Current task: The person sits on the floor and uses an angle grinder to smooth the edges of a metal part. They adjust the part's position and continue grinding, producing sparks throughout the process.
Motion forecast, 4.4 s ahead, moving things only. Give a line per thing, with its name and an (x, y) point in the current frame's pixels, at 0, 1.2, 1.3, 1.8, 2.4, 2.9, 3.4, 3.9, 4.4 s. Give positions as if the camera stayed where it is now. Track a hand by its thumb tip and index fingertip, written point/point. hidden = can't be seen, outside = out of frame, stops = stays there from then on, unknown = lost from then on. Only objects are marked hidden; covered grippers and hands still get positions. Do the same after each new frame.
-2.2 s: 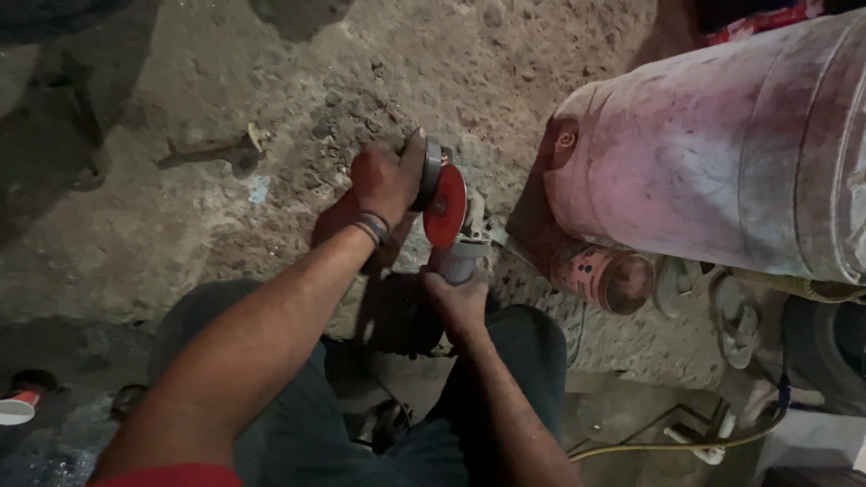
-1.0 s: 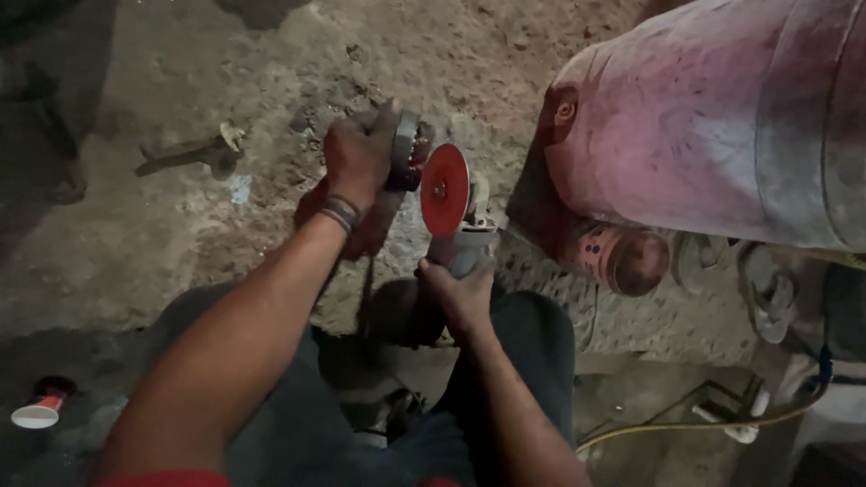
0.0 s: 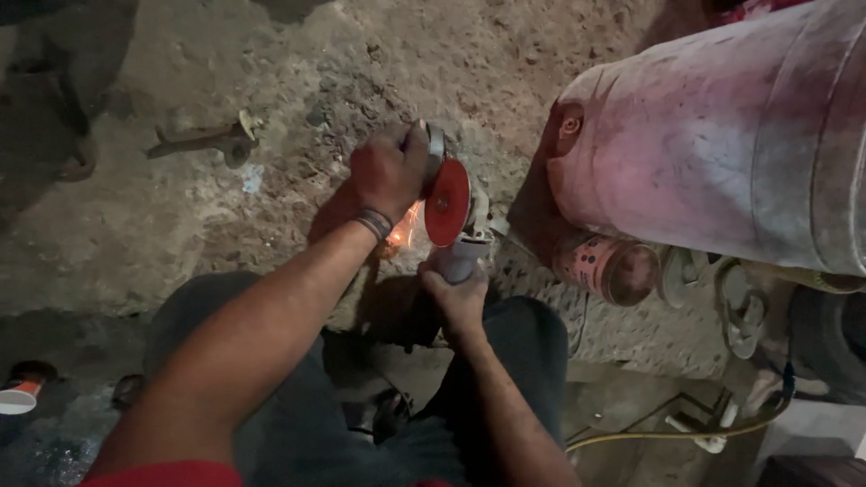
dark gray motor stator: (428, 156) (431, 158) (433, 159) (434, 159) (433, 161) (436, 162) (434, 158) (433, 158) (415, 172)

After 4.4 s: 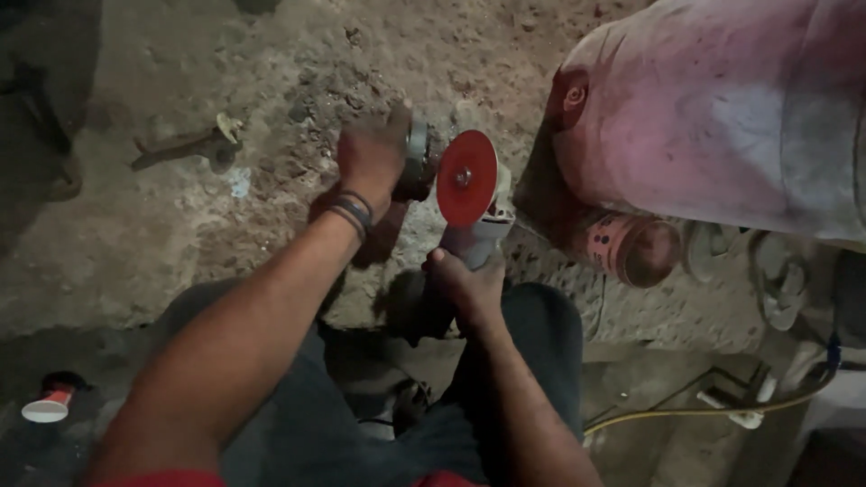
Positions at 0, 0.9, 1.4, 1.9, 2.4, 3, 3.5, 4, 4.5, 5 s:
angle grinder with red disc: (472, 208) (489, 215) (465, 218) (460, 218) (462, 217) stops
dark gray motor stator: (414, 158) (428, 150) (414, 146) (417, 136) (420, 138) (424, 137) stops

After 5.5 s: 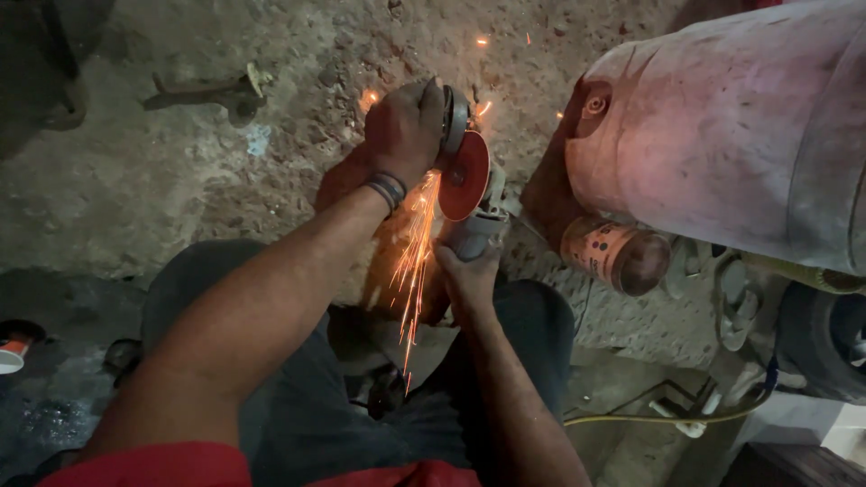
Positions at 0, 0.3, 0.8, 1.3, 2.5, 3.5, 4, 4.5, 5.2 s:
angle grinder with red disc: (472, 206) (474, 206) (476, 203) (476, 202) (478, 199) (494, 194) (487, 197) (487, 201) (463, 211)
dark gray motor stator: (452, 122) (452, 123) (452, 121) (453, 124) (456, 130) (409, 144) (430, 136) (408, 129) (428, 133)
left hand: (435, 82)/(429, 104) (437, 79)/(431, 106) (440, 82)/(432, 112) (438, 84)/(433, 101) (446, 89)/(432, 119) (406, 104)/(405, 110) (429, 96)/(415, 120) (411, 81)/(397, 109) (427, 80)/(410, 108)
right hand: (438, 246)/(450, 238) (440, 245)/(451, 235) (442, 241)/(451, 239) (439, 243)/(451, 232) (440, 239)/(449, 231) (454, 234)/(454, 232) (450, 235)/(448, 234) (449, 241)/(449, 239) (432, 255)/(438, 248)

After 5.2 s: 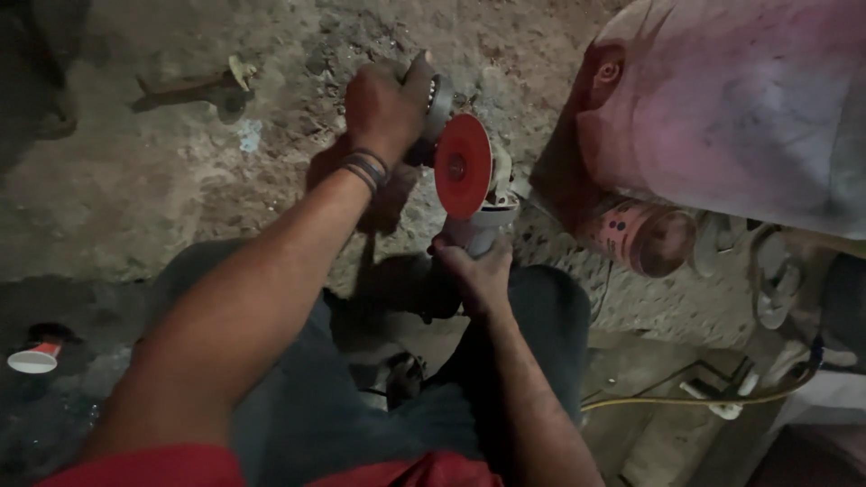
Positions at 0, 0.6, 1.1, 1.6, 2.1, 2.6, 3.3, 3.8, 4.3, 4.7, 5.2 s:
angle grinder with red disc: (472, 196) (476, 200) (467, 206) (469, 203) (469, 202) (468, 201) (466, 197) (516, 172) (524, 164) (535, 161) (522, 162)
dark gray motor stator: (432, 115) (441, 112) (435, 106) (435, 103) (435, 103) (436, 102) (436, 103) (411, 103) outside outside outside
dark wire coil ring: hidden hidden hidden hidden hidden hidden hidden (441, 101) (385, 80) (381, 64) outside
left hand: (426, 57)/(412, 89) (428, 60)/(417, 93) (420, 48)/(413, 79) (418, 46)/(415, 81) (418, 46)/(414, 78) (416, 46)/(414, 79) (418, 46)/(413, 81) (404, 49)/(403, 71) outside (400, 102)/(408, 57) outside
right hand: (441, 244)/(448, 236) (444, 248)/(459, 238) (445, 253)/(461, 241) (448, 250)/(466, 235) (446, 248)/(459, 234) (444, 242)/(455, 232) (442, 240)/(451, 235) (475, 217)/(472, 219) (484, 213)/(477, 212) (492, 208)/(485, 204) (482, 207)/(475, 208)

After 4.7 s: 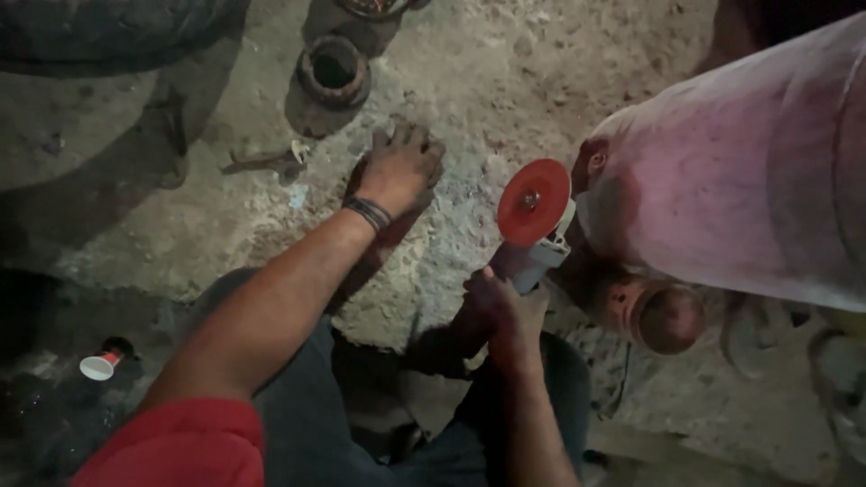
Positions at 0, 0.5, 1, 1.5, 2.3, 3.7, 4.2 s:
angle grinder with red disc: (532, 234) (522, 235) (522, 230) (522, 234) (491, 241) (479, 261) (480, 261)
motor stator with copper windings: (372, 5) (372, 5) (408, 87) (439, 158) (440, 171) stops
dark wire coil ring: (413, 157) (339, 42) (334, 59) (328, 78) stops
left hand: (427, 186)/(436, 153) (392, 25)/outside unknown
right hand: (491, 272)/(488, 271) (483, 272)/(479, 274) (483, 266)/(475, 272) (480, 269)/(470, 271) (458, 278)/(467, 272) (445, 295)/(459, 293) (449, 300)/(457, 293)

